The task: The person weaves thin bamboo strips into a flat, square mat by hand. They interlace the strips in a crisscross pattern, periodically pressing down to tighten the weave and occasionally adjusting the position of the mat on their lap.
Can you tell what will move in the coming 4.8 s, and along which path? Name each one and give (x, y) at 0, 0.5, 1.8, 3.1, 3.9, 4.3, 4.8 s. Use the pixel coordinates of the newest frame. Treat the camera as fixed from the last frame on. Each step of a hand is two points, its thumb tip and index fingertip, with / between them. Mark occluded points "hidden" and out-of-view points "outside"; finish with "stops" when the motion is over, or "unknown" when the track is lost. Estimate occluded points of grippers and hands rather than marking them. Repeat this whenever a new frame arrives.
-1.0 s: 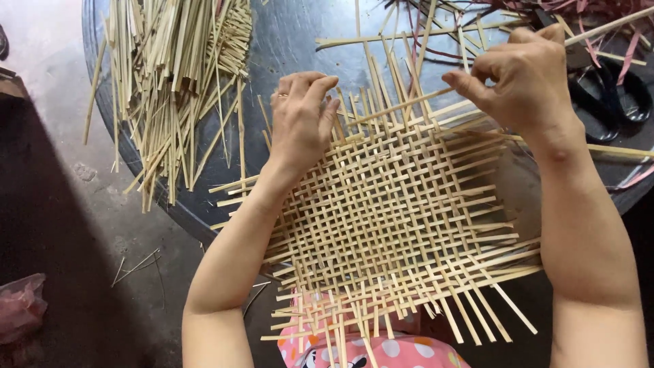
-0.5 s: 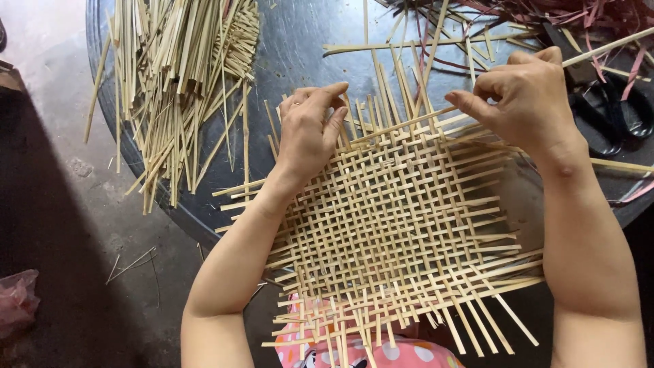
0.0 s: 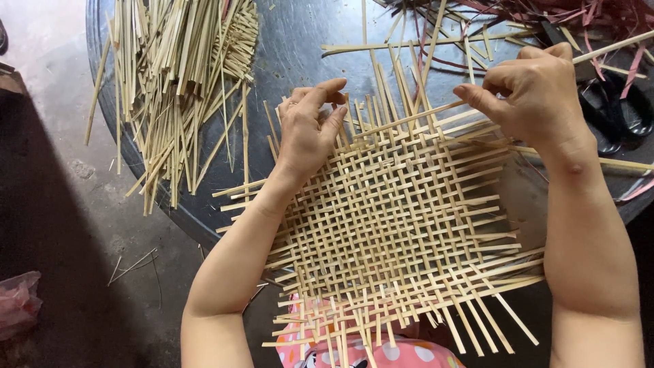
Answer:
long thin bamboo strip: (509, 87) (513, 86) (502, 87) (501, 98) (505, 97) (504, 93) (498, 90)
left hand: (345, 110)/(344, 81) (340, 112)/(351, 86) (339, 114)/(354, 90) (346, 130)/(360, 93) (345, 140)/(369, 100) (349, 130)/(339, 139) (357, 176)/(353, 142)
right hand: (457, 92)/(496, 107) (464, 89)/(503, 109) (455, 103)/(485, 108) (445, 109)/(486, 119) (389, 142)/(367, 137) (387, 144)/(362, 140) (385, 146)/(360, 141)

